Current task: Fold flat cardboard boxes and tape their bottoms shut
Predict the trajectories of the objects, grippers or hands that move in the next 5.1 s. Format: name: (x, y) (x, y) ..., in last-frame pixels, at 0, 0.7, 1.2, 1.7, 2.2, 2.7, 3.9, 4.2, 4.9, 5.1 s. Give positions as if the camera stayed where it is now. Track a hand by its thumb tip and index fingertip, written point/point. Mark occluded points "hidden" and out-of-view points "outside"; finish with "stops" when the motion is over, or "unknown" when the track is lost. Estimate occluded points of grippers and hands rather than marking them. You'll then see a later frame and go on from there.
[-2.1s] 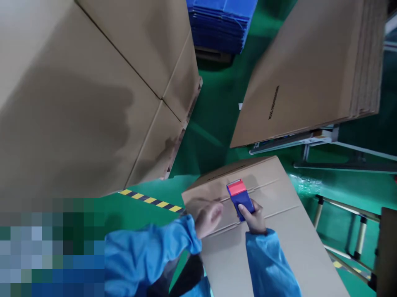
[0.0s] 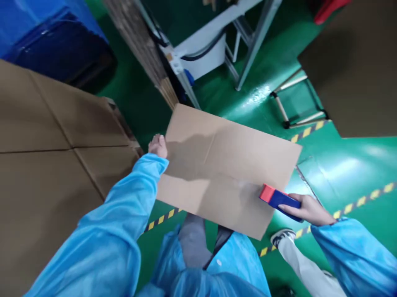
brown cardboard box: (223, 169) (257, 179) (255, 181) (256, 181) (284, 194) (284, 194) (259, 188) (265, 190) (252, 197) (252, 197)
red and blue tape dispenser: (280, 201) (294, 203) (314, 208) (307, 216) (323, 240) (299, 227) (259, 280) (250, 245) (269, 289) (238, 270)
left hand: (164, 138)/(162, 136) (257, 175)/(256, 161) (257, 175)/(260, 164) (280, 204)/(272, 199) (338, 226)/(311, 216) (314, 127)/(313, 126) (305, 142)/(295, 137) (295, 159)/(299, 144) (282, 252)/(271, 241) (249, 259)/(239, 248)
right hand: (279, 208)/(283, 208) (291, 207)/(298, 208) (312, 213)/(313, 212) (296, 211)/(298, 215) (325, 245)/(306, 235) (303, 231)/(284, 225) (255, 278)/(248, 276) (246, 246)/(243, 250) outside/(257, 282) (235, 275)/(231, 264)

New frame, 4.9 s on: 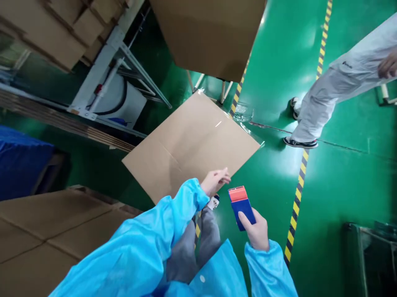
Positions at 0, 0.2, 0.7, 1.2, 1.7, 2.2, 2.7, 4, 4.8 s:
brown cardboard box: (192, 148) (192, 148) (192, 148) (192, 148) (194, 160) (197, 156) (193, 158) (188, 174) (186, 176)
red and blue tape dispenser: (242, 207) (211, 212) (191, 225) (172, 236) (186, 248) (211, 256) hidden (165, 165) (165, 165)
left hand: (227, 171)/(229, 175) (204, 194)/(203, 197) (115, 158)/(116, 160) (130, 165)/(130, 162) (136, 169)/(137, 169) (135, 166)/(135, 168) (132, 161)/(133, 161) (179, 232)/(183, 234) (169, 232)/(180, 232)
right hand: (238, 213)/(239, 213) (204, 216)/(209, 217) unknown

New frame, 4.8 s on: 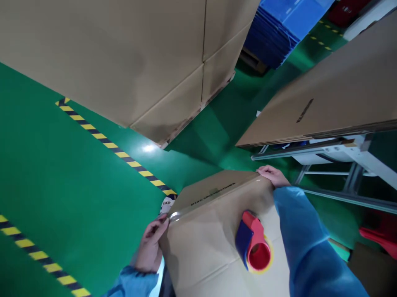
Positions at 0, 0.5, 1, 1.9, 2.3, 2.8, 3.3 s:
brown cardboard box: (223, 239) (235, 259) (253, 289) outside outside outside outside

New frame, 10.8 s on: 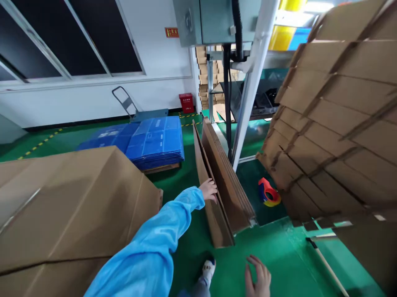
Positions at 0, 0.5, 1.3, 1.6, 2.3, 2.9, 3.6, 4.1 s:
brown cardboard box: (211, 190) outside outside outside outside outside outside outside
left hand: (220, 204)/(214, 197) outside outside outside unknown
right hand: (248, 267)/(247, 261) outside unknown

